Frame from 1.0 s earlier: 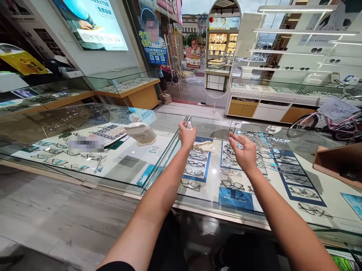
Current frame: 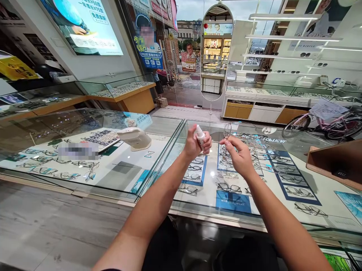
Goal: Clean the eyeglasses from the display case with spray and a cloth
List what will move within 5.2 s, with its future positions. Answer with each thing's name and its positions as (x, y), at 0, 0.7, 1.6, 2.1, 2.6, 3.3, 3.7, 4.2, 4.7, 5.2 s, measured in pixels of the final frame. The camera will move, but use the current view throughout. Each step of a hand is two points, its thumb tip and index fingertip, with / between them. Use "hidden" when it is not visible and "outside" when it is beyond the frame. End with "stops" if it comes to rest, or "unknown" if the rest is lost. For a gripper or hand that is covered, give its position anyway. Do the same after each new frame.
thin metal-framed eyeglasses: (227, 134) (219, 149) (228, 145) (231, 134) (231, 134) (233, 133) stops
small white spray bottle: (201, 138) (210, 143) (215, 146) (190, 127) (185, 131) (188, 133) stops
beige cleaning cloth: (193, 151) (193, 151) (193, 151) (193, 151) (193, 151) (210, 149) (221, 150) (221, 152) (220, 147) (225, 149)
left hand: (193, 119)/(203, 141) (215, 134)/(213, 147) (222, 143)/(212, 153) (193, 129)/(193, 128) (189, 135)/(187, 132) (207, 152)/(207, 152) (220, 153)/(217, 148) (221, 157)/(219, 155) (213, 135)/(211, 138) (219, 142)/(218, 135)
right hand: (225, 142)/(219, 145) (218, 147)/(212, 153) (230, 137)/(224, 142) (232, 136)/(226, 139) stops

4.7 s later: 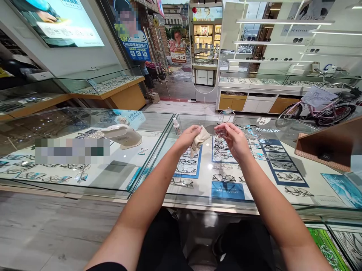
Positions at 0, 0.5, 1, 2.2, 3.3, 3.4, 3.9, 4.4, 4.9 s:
thin metal-framed eyeglasses: (224, 123) (222, 123) (220, 126) (220, 125) (209, 134) (209, 134) (205, 139) (207, 137) (208, 136)
beige cleaning cloth: (201, 138) (202, 140) (202, 143) (213, 144) (204, 129) (204, 128) (206, 131) stops
left hand: (204, 127)/(202, 131) (208, 134)/(208, 127) (210, 134)/(208, 131) (207, 128)/(218, 133) (207, 128)/(208, 136) (208, 130)/(210, 133) (205, 125)/(207, 134) (211, 132)/(211, 131) (212, 135)/(212, 129)
right hand: (224, 125)/(219, 128) (222, 127)/(217, 130) (219, 129)/(215, 133) (224, 126)/(219, 129) (210, 136)/(205, 141) (210, 136)/(205, 141) (206, 141)/(202, 147) (209, 139)/(207, 145) (211, 136)/(210, 142)

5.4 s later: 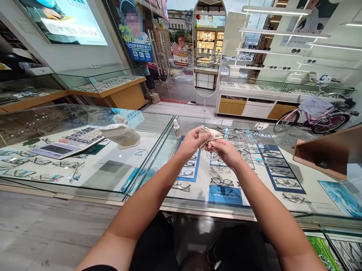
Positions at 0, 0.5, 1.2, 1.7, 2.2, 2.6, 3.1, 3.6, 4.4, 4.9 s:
thin metal-framed eyeglasses: (207, 141) (214, 135) (220, 135) (217, 136) stops
beige cleaning cloth: (209, 135) (208, 134) (217, 148) (214, 145) (213, 145) (211, 147) (214, 145) (210, 147) (215, 149) (211, 148)
left hand: (212, 134)/(211, 135) (203, 124)/(207, 127) (217, 140)/(222, 146) (220, 140)/(222, 136) (215, 136)/(217, 138) (214, 135)/(217, 136) (219, 144)/(220, 138) (216, 136)/(217, 139) (216, 137)/(219, 139) (218, 138)/(219, 137)
right hand: (210, 142)/(208, 148) (220, 134)/(216, 139) (223, 130)/(219, 134) (217, 135)/(213, 137) (215, 139)/(211, 133) (218, 137)/(213, 140) (218, 134)/(218, 134) stops

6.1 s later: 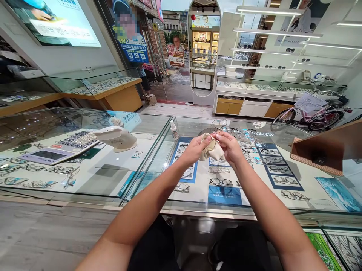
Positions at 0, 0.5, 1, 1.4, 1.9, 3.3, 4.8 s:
thin metal-framed eyeglasses: (213, 137) (213, 136) (215, 134) (213, 137) (212, 136) (213, 149) (207, 146)
beige cleaning cloth: (212, 149) (210, 149) (212, 147) (212, 149) (208, 149) (206, 154) (206, 146)
left hand: (213, 137)/(217, 139) (214, 138)/(216, 142) (217, 146)/(219, 141) (212, 138)/(217, 140) (213, 137)/(214, 143) (210, 145)/(211, 148) (214, 142)/(212, 144)
right hand: (215, 135)/(215, 137) (214, 137)/(215, 137) (216, 135)/(216, 136) (215, 135)/(216, 137) (213, 137)/(213, 137) (216, 156)/(213, 156) (211, 149)/(215, 152)

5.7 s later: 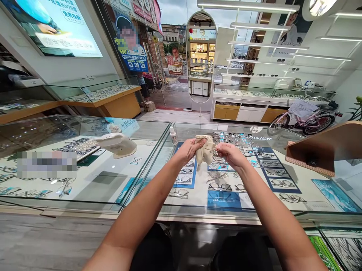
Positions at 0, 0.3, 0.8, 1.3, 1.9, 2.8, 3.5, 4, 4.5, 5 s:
thin metal-framed eyeglasses: (212, 147) (219, 148) (214, 153) (214, 154) (212, 155) (213, 153) (229, 139) (238, 137) (223, 147) (213, 140)
beige cleaning cloth: (205, 151) (208, 156) (215, 159) (216, 161) (212, 163) (210, 160) (196, 143) hidden hidden hidden
left hand: (207, 141)/(208, 146) (211, 143)/(213, 149) (215, 146)/(219, 154) (219, 150)/(218, 155) (220, 160)/(217, 158) (220, 153)/(214, 156) (201, 142)/(197, 141) (202, 142)/(199, 133) (218, 153)/(219, 151) (205, 144)/(206, 142)
right hand: (216, 147)/(217, 150) (223, 140)/(223, 141) (218, 142)/(218, 142) (217, 143)/(217, 143) (214, 146)/(214, 147) (217, 144)/(217, 145) (235, 133)/(234, 134) (240, 131)/(240, 131) (229, 136)/(227, 135) (221, 143)/(218, 133)

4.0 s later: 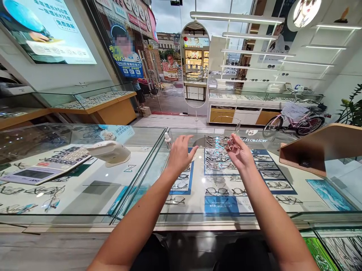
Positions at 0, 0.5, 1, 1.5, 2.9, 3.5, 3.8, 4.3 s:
thin metal-framed eyeglasses: (232, 142) (217, 152) (207, 145) (214, 142) (214, 103) stops
left hand: (197, 147)/(193, 138) (213, 158)/(213, 156) (199, 149)/(200, 148) (194, 145)/(196, 145) (193, 98)/(191, 96) (193, 99)/(195, 96) (194, 100)/(197, 96) (193, 99)/(193, 96)
right hand: (233, 135)/(234, 135) (222, 141)/(221, 140) (215, 147)/(212, 138) (233, 138)/(231, 132) (239, 102)/(236, 100) stops

